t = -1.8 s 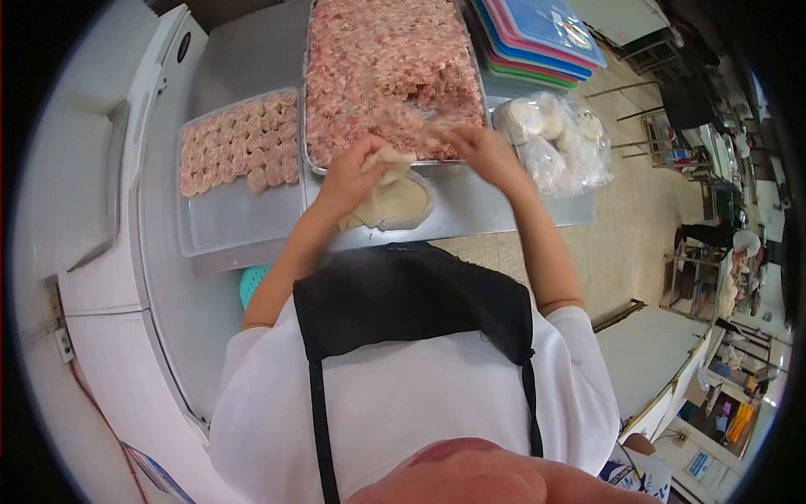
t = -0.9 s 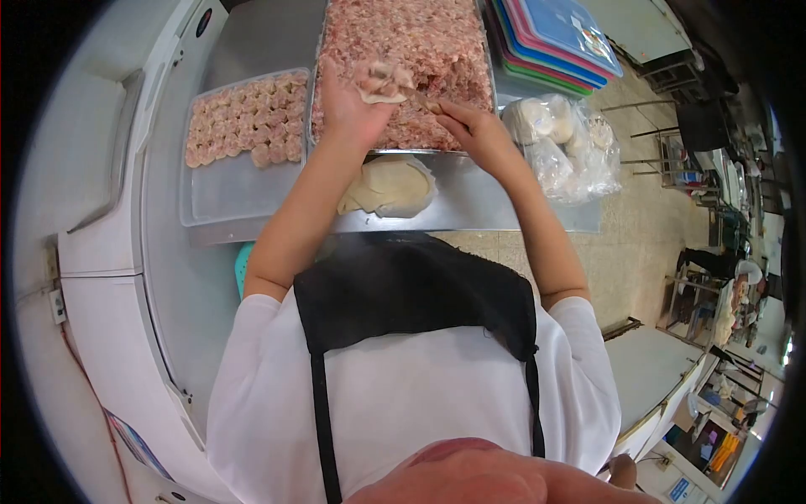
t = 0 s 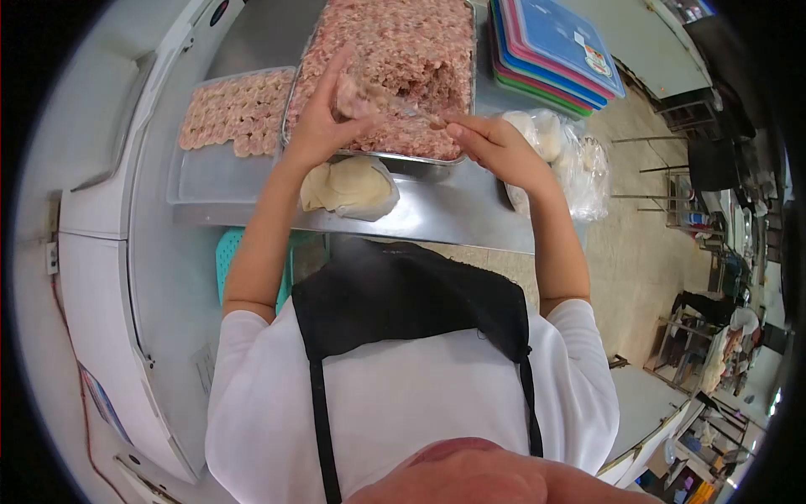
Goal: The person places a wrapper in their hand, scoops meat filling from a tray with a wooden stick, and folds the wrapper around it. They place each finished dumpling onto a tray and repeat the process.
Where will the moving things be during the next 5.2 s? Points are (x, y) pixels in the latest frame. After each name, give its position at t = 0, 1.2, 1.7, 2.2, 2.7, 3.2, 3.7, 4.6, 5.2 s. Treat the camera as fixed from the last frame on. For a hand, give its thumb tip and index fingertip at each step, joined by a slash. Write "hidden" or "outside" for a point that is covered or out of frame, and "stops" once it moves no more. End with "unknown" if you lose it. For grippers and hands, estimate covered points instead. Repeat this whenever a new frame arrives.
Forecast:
wooden-handled filling spreader: (417, 115) (401, 125) (441, 121) (345, 138) (296, 149) (373, 155) (452, 97) (415, 113) (387, 130)
round dumpling wrapper: (354, 97) (364, 125) (353, 122) (307, 138) (209, 159) (224, 148) stops
round dumpling wrapper: hidden hidden hidden hidden hidden hidden hidden (332, 172) (302, 115)
left hand: (374, 114)/(356, 54) (383, 137)/(377, 110) (383, 143)/(374, 102) (326, 158)/(322, 116) (221, 173)/(215, 150) (234, 155)/(216, 124) (261, 169)/(259, 138) (332, 155)/(336, 152) (287, 108)/(294, 99)
right hand: (452, 131)/(444, 124) (440, 142)/(431, 128) (477, 133)/(477, 123) (398, 156)/(400, 140) (324, 179)/(328, 162) (384, 204)/(385, 193) (478, 103)/(498, 112) (433, 127)/(437, 129) (407, 135)/(414, 142)

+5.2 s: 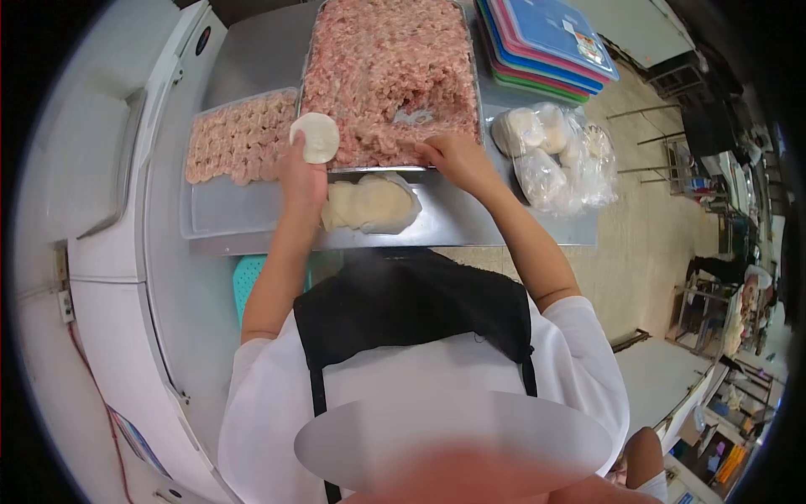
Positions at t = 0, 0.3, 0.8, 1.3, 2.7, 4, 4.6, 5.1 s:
wooden-handled filling spreader: (403, 144) (394, 110) (403, 120) (444, 109) (395, 161) (380, 173) (478, 84) (454, 101)
round dumpling wrapper: (315, 137) (375, 106) (363, 102) (395, 102) (363, 147) (222, 178) (206, 176) (206, 176)
left hand: (299, 131)/(304, 122) (332, 87)/(367, 80) (314, 74)/(367, 70) (412, 119)/(397, 67) (376, 165)/(370, 123) (228, 183)/(209, 150) (348, 207)/(357, 187) (382, 218)/(383, 198)
right hand: (424, 147)/(430, 152) (418, 132)/(416, 124) (446, 146)/(443, 130) (478, 138)/(467, 137) (457, 182)/(454, 160) (410, 209)/(412, 196) (509, 91)/(515, 96) (479, 108)/(481, 108)

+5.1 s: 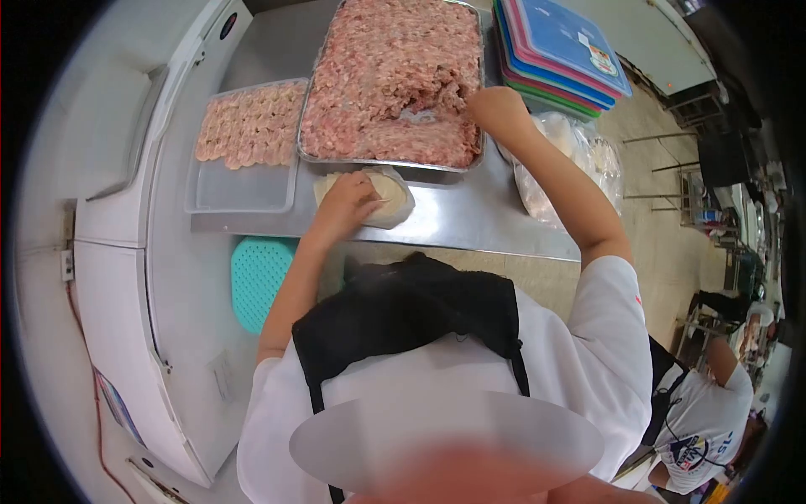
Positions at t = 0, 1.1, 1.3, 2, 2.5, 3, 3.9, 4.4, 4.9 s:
wooden-handled filling spreader: (457, 102) (428, 104) (409, 89) (416, 101) (423, 126) (412, 129) (389, 125) (431, 126) (403, 110)
round dumpling wrapper: (380, 195) (361, 109) (376, 84) (377, 97) (380, 112) (372, 114) (365, 116) (361, 99) (361, 106)
left hand: (375, 210)/(377, 191) (347, 100)/(357, 91) (351, 58)/(387, 59) (338, 64)/(379, 66) (350, 86)/(379, 82) (329, 93)/(369, 89) (378, 139)/(392, 113) (377, 117)/(367, 92) (381, 126)/(375, 105)
right hand: (482, 110)/(484, 111) (438, 118)/(437, 124) (414, 116)/(418, 114) (447, 137)/(447, 126) (457, 153)/(454, 144) (458, 151)/(450, 136) (428, 146)/(421, 138) (464, 137)/(464, 132) (441, 133)/(439, 116)

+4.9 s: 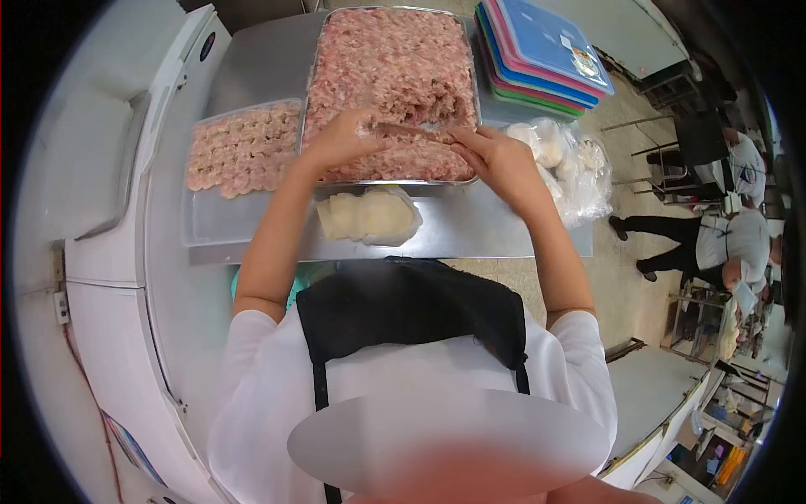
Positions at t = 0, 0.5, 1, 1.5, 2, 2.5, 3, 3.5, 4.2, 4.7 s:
wooden-handled filling spreader: (414, 132) (386, 138) (422, 139) (417, 133) (426, 143) (451, 99) (428, 126) (407, 140) (413, 153) (421, 132)
round dumpling wrapper: (369, 129) (345, 137) (205, 197) (215, 189) stops
round dumpling wrapper: hidden hidden hidden hidden hidden hidden (390, 217) (385, 219) (383, 174) (369, 134)
left hand: (390, 148)/(381, 126) (366, 152)/(355, 124) (216, 202)/(197, 191) (223, 193)/(200, 169) (200, 198)/(184, 170) (345, 199)/(350, 183) (379, 219)/(378, 209) (379, 216)/(382, 205) (363, 165)/(372, 167) (348, 119)/(364, 113)
right hand: (454, 154)/(450, 137) (430, 161)/(427, 145) (437, 161)/(430, 155) (436, 162)/(431, 156) (441, 165)/(434, 159) (473, 102)/(480, 102) (456, 129)/(462, 133) (421, 153)/(434, 155) (427, 160)/(429, 165) (438, 149)/(429, 152)

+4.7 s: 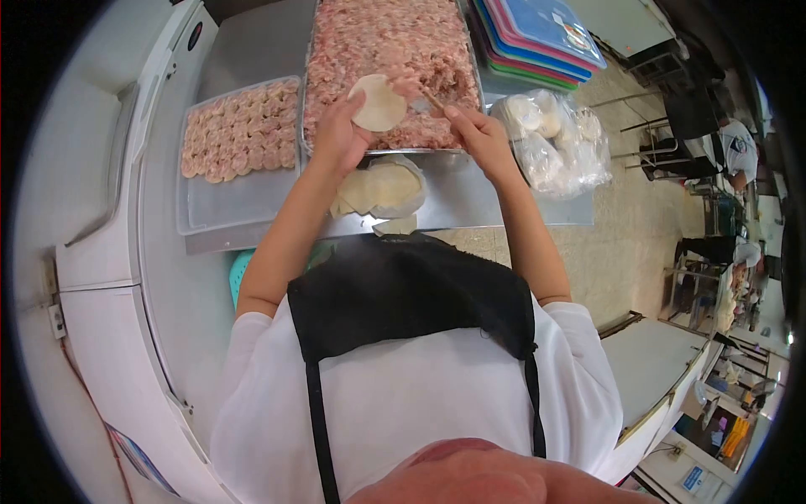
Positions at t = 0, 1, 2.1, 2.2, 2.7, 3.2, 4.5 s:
wooden-handled filling spreader: (431, 98) (382, 226) (414, 103) (440, 77) (429, 126) (472, 122) (381, 150)
round dumpling wrapper: (377, 102) (312, 111) (364, 92) (376, 82) (403, 124) (405, 124) (193, 187)
round dumpling wrapper: (395, 226) (390, 223) (390, 181) stops
left hand: (356, 87)/(370, 83) (272, 101)/(306, 91) (331, 63)/(358, 63) (352, 67)/(362, 61) (416, 137)/(412, 117) (427, 138)/(411, 105) (200, 190)/(185, 174)
right hand: (449, 113)/(438, 118) (413, 226)/(408, 215) (457, 115)/(456, 104) (475, 104)/(469, 95) (468, 135)/(461, 130) (504, 135)/(501, 130) (389, 170)/(387, 165)

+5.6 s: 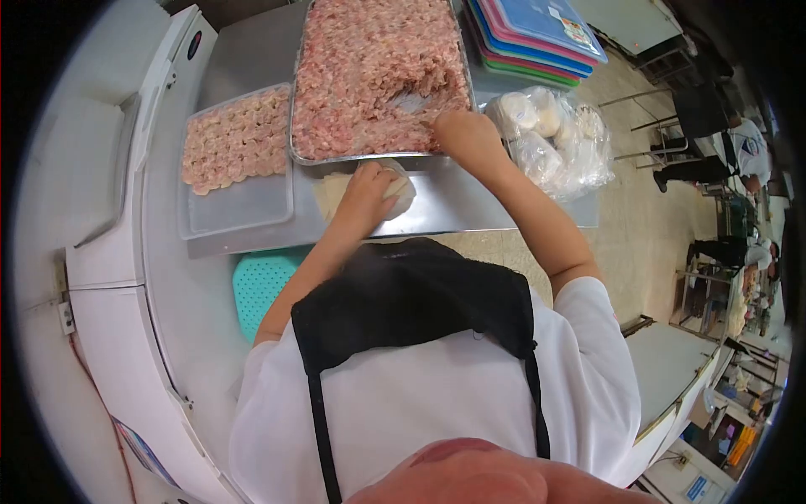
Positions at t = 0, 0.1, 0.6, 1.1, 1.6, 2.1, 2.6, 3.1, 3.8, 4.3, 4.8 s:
wooden-handled filling spreader: (427, 123) (429, 125) (417, 110) (391, 101) (387, 105) (376, 95) (434, 116) (436, 131) (464, 88) (423, 104) (414, 115)
round dumpling wrapper: (392, 188) (393, 185) (382, 180) (310, 104) (359, 92) (353, 85) (376, 101) (394, 123) (384, 107) (374, 111) (372, 113)
left hand: (394, 191)/(395, 178) (392, 189)/(392, 178) (389, 174)/(388, 162) (277, 95)/(298, 86) (303, 70)/(356, 66) (300, 55)/(337, 53) (410, 115)/(419, 87) (420, 138)/(425, 117) (414, 122)/(403, 83) (405, 118)/(390, 109) (402, 126)/(377, 88)
right hand: (445, 130)/(450, 132) (446, 131)/(450, 135) (440, 113)/(448, 117) (411, 104)/(413, 111) (428, 124)/(427, 111) (426, 122)/(423, 104) (469, 134)/(458, 131) (470, 148)/(459, 142) (504, 113)/(498, 108) (472, 121)/(466, 109) (475, 132)/(464, 121)

